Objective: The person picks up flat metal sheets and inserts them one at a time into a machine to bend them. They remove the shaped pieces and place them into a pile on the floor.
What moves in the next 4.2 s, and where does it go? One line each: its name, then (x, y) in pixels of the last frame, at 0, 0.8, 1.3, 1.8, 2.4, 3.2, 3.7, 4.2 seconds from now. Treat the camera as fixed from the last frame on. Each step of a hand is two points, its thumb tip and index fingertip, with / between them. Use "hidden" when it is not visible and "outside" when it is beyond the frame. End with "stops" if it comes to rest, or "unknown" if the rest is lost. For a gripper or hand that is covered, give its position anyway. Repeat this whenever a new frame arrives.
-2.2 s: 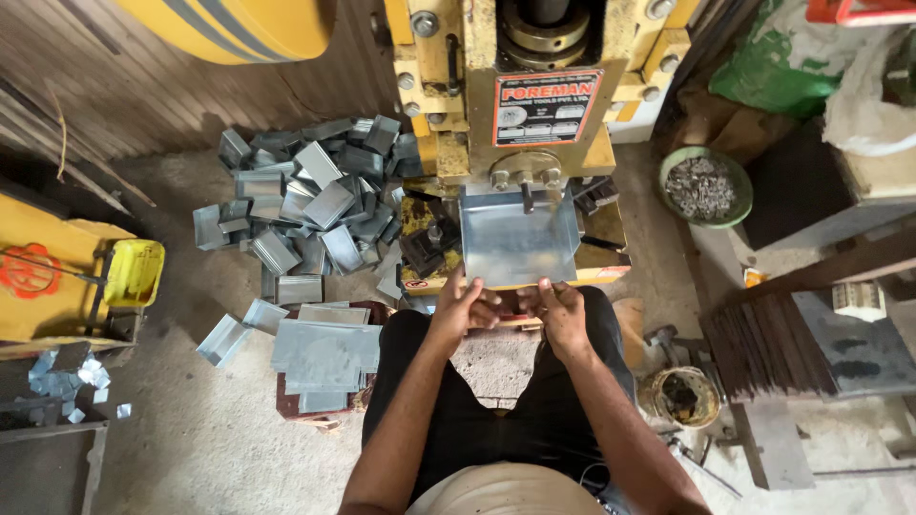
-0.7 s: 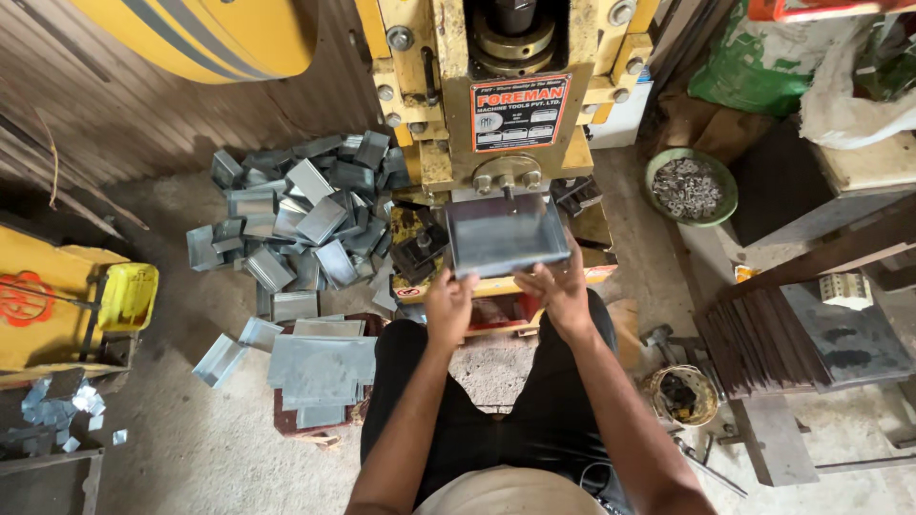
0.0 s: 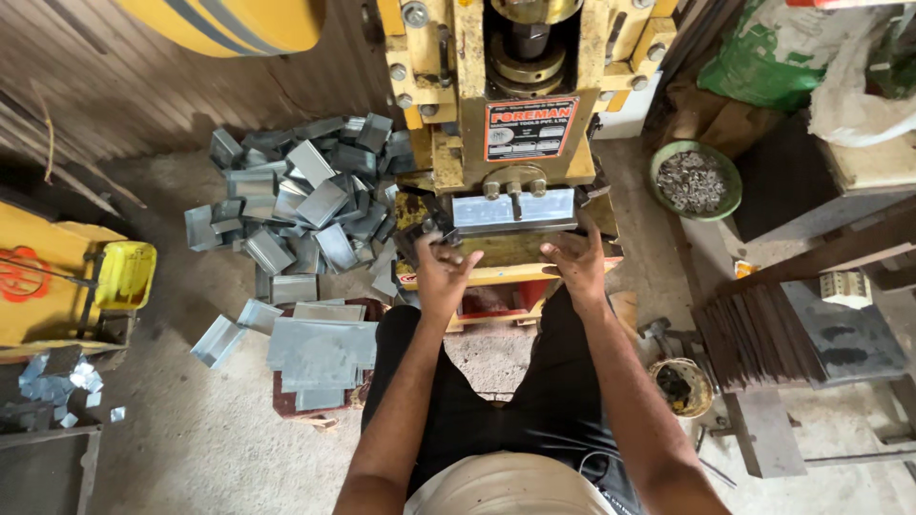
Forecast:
galvanized metal sheet: (514, 210) (459, 315) (228, 145) (342, 119) stops
galvanized metal sheet: (323, 345) (323, 345) (323, 345) (323, 345) (318, 364) (317, 360) (308, 366) (218, 428)
left hand: (480, 253)/(444, 233) (424, 338)/(423, 334) (289, 273)/(265, 249) (366, 328)/(356, 307) (317, 389)/(286, 405) (303, 393)/(301, 405) (290, 390)/(301, 406) (186, 448)/(189, 459)
right hand: (545, 247)/(576, 216) (507, 321)/(524, 289) (472, 336)/(458, 331) (489, 330)/(481, 327) (475, 325)/(466, 325) (470, 333)/(462, 332) (472, 334)/(463, 333) (462, 343)/(454, 344)

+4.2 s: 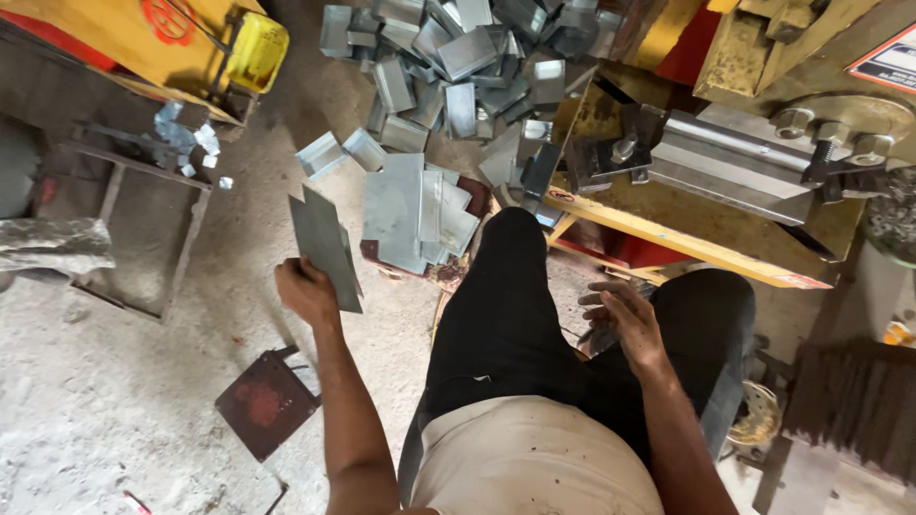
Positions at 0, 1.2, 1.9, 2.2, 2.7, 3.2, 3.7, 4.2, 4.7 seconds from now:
galvanized metal sheet: (325, 248) (733, 268) (739, 236) (732, 237) (739, 238) (746, 229) (716, 256) (731, 299) (755, 254)
left hand: (303, 258)/(302, 269) (666, 247)/(663, 257) (677, 265)/(670, 221) (671, 258)/(655, 218) (657, 231)/(661, 221) (663, 258)/(692, 249) (698, 300)/(688, 272) (681, 277)/(683, 267) (676, 291)/(672, 273)
right hand: (607, 295)/(593, 289) (811, 342)/(803, 312) (836, 302)/(830, 283) (832, 299)/(827, 275) (874, 296)/(820, 273) (853, 256)/(830, 240) (861, 387)/(839, 384) (877, 366)/(834, 340) (830, 333)/(808, 306)

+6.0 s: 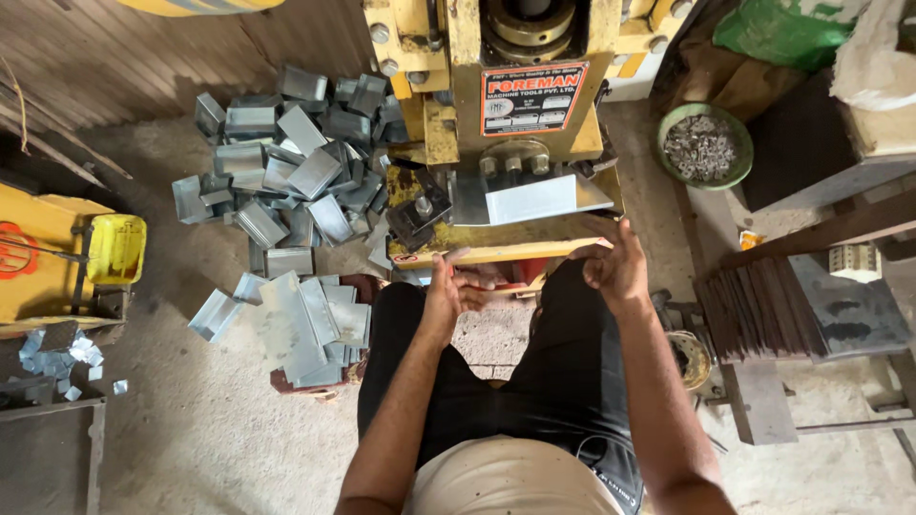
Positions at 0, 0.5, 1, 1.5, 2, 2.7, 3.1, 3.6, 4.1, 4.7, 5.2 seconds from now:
galvanized metal sheet: (530, 199) (527, 223) (508, 216) (514, 194) (548, 271) (510, 207) (505, 183) (517, 257) (369, 335) (293, 144) (293, 144)
galvanized metal sheet: (293, 323) (293, 323) (293, 323) (293, 323) (293, 323) (293, 323) (293, 323) (293, 323) (293, 323) (287, 319) (273, 304)
left hand: (434, 257)/(472, 252) (486, 276)/(488, 257) (468, 266)/(474, 255) (509, 247)/(515, 255) (508, 273)/(521, 278) (469, 241)/(459, 234) (467, 230)/(430, 206) (462, 278)/(462, 271) (346, 365)/(339, 350) (295, 339)/(278, 365) (273, 332)/(262, 336)
right hand: (627, 220)/(584, 221) (552, 271)/(539, 262) (537, 256)/(526, 260) (558, 257)/(538, 260) (631, 234)/(595, 234) (544, 231)/(567, 200) (536, 222)/(576, 189) (581, 254)/(584, 238) (433, 344)/(420, 320) (533, 298)/(519, 298) (535, 313)/(524, 308)

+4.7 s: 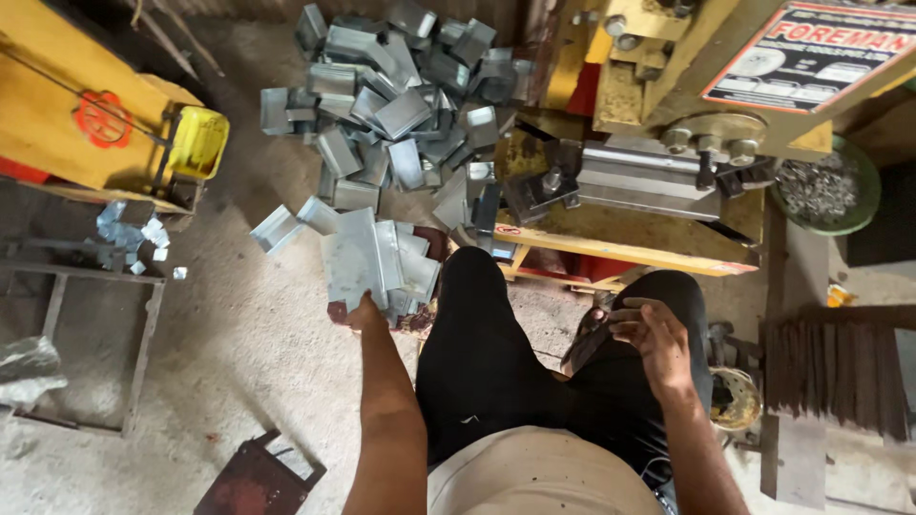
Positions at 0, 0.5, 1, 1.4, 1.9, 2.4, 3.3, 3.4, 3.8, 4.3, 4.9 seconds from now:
galvanized metal sheet: (361, 257) (356, 240) (484, 228) (629, 327) (651, 249) (634, 246) (640, 227) (639, 225) (665, 209) (681, 236) (638, 230)
left hand: (365, 279)/(341, 300) (351, 268)/(336, 269) (460, 287)/(432, 261) (577, 372)/(583, 363) (538, 240)/(557, 245) (571, 256)/(558, 251) (578, 253)/(582, 240) (576, 252)/(585, 240) (554, 243)/(579, 233) (584, 277)/(606, 261) (575, 248)/(563, 241)
right hand: (647, 307)/(626, 302) (642, 323)/(627, 314) (624, 331)/(604, 308) (737, 360)/(686, 304) (713, 311)/(698, 289) (713, 321)/(688, 301) (712, 270)/(712, 247) (716, 270)/(711, 247) (771, 264)/(724, 244) (715, 279)/(696, 270) (708, 281)/(699, 261)

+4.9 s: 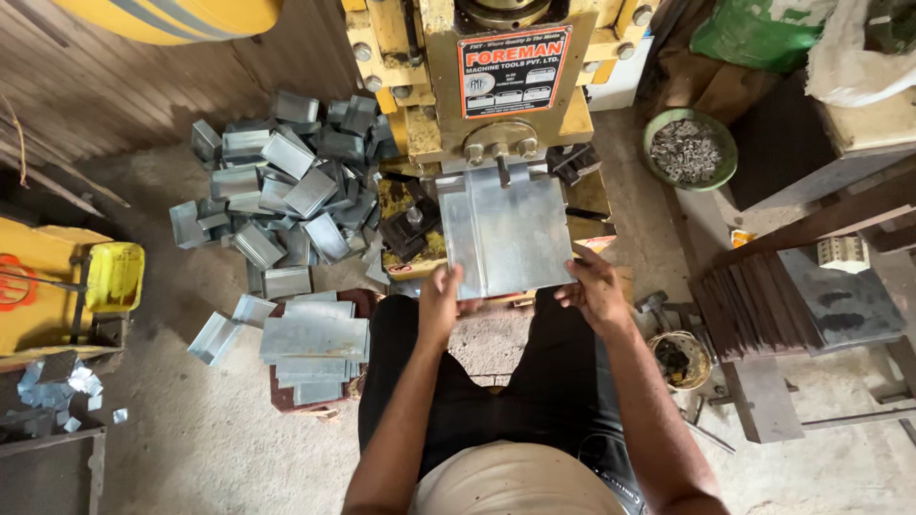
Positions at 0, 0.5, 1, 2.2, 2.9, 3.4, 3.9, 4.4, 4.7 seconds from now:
galvanized metal sheet: (505, 235) (502, 228) (508, 219) (506, 211) (532, 237) (504, 245) (505, 214) (501, 190) (505, 197)
left hand: (453, 266)/(451, 262) (448, 262)/(447, 252) (421, 259)/(469, 258) (498, 290)/(505, 284) (489, 262)/(503, 280) (399, 248)/(457, 244) (462, 248)/(448, 233) (462, 237)/(425, 219) (472, 247)/(443, 211)
right hand: (571, 262)/(565, 246) (598, 240)/(561, 244) (591, 200)/(547, 220) (534, 259)/(526, 252) (647, 232)/(566, 217) (562, 244)/(560, 212) (538, 236)/(557, 197) (532, 229)/(570, 190) (536, 216)/(558, 189)

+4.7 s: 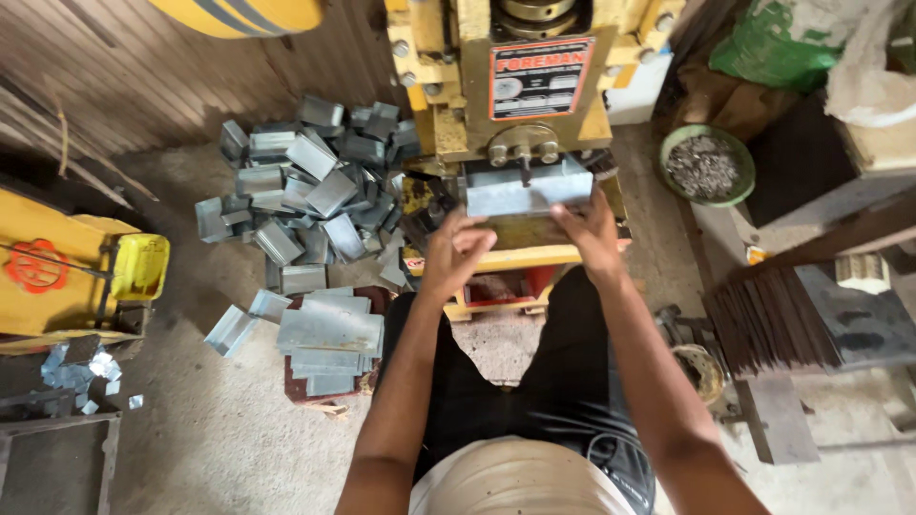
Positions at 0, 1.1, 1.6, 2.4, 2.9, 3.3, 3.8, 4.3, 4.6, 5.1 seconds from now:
galvanized metal sheet: (527, 189) (301, 235) (244, 169) stops
galvanized metal sheet: (331, 330) (331, 330) (310, 314) (292, 279) (349, 251) (536, 275) (531, 232) (528, 224) (531, 229) (558, 224)
left hand: (492, 235)/(465, 200) (286, 303)/(302, 293) (340, 332)/(323, 354) (300, 299)/(303, 303) (353, 304)/(348, 302) (502, 297)/(518, 283) (467, 261)/(476, 275) (469, 254)/(473, 248) (453, 248)/(468, 242) (454, 252)/(499, 253)
right hand: (556, 209)/(579, 185) (493, 331)/(480, 316) (499, 324)/(489, 317) (504, 314)/(496, 308) (529, 306)/(502, 320) (616, 293)/(599, 266) (573, 274)/(579, 243) (576, 267)/(585, 243) (577, 266)/(594, 235) (604, 226)/(596, 218)

